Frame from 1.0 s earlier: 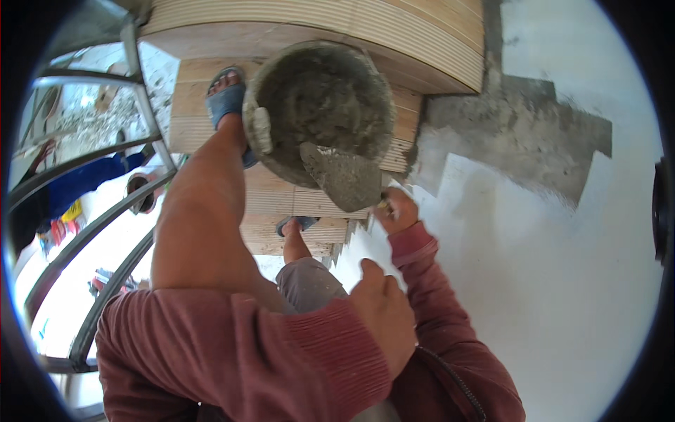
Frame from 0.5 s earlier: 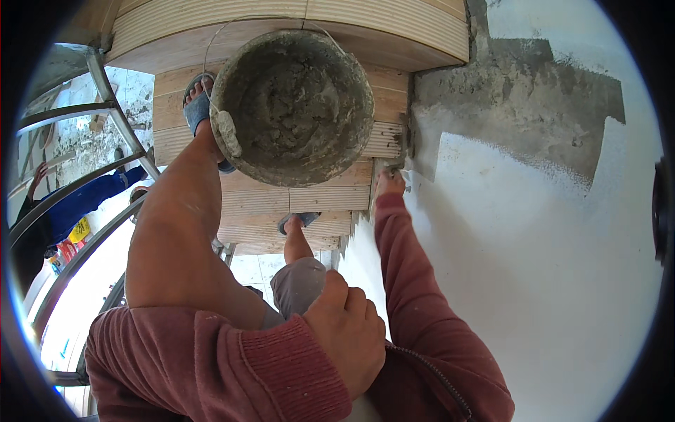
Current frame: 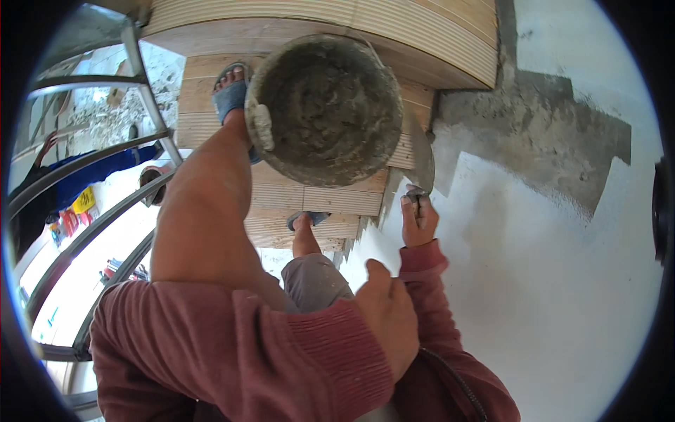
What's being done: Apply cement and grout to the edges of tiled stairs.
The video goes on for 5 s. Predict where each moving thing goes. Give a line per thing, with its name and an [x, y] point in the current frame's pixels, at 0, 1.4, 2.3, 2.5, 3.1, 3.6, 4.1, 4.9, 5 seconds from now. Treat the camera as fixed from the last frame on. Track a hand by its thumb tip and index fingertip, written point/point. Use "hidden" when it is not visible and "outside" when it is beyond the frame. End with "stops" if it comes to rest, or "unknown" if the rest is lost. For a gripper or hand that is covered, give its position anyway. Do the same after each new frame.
metal trowel with wooden handle: [421, 169] [436, 163] [425, 160] [437, 163] [429, 154] [435, 152] [429, 159] [429, 182] [429, 184]
left hand: [391, 326]/[384, 311] [382, 327]/[378, 307] [380, 322]/[373, 304] [381, 325]/[379, 306] [378, 329]/[379, 306] [382, 324]/[375, 307] [374, 321]/[373, 299] [385, 323]/[383, 302] [380, 323]/[377, 303]
right hand: [415, 200]/[418, 193] [414, 185]/[412, 185] [400, 179]/[403, 186] [410, 180]/[409, 185] [406, 172]/[406, 179] [420, 155]/[418, 158] [410, 170]/[407, 177] [411, 196]/[408, 204] [414, 199]/[410, 207]

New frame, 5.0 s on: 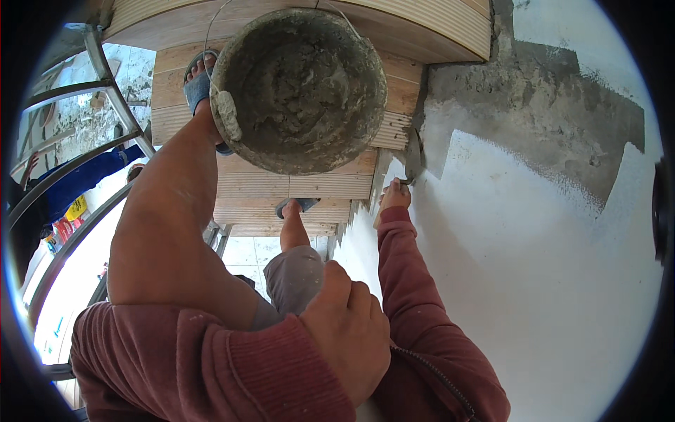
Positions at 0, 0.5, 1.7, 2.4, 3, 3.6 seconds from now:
metal trowel with wooden handle: [412, 162] [330, 127] [361, 151] [414, 115] [421, 123] [287, 138]
left hand: [358, 340]/[354, 315] [276, 163]/[270, 153] [341, 335]/[329, 320] [334, 341]/[322, 327] [338, 328]/[326, 313] [315, 266]/[311, 256]
right hand: [397, 180]/[393, 188] [382, 154]/[379, 135] [375, 190]/[377, 178] [391, 124]/[392, 130] [405, 131]/[405, 136] [354, 195]/[350, 180]

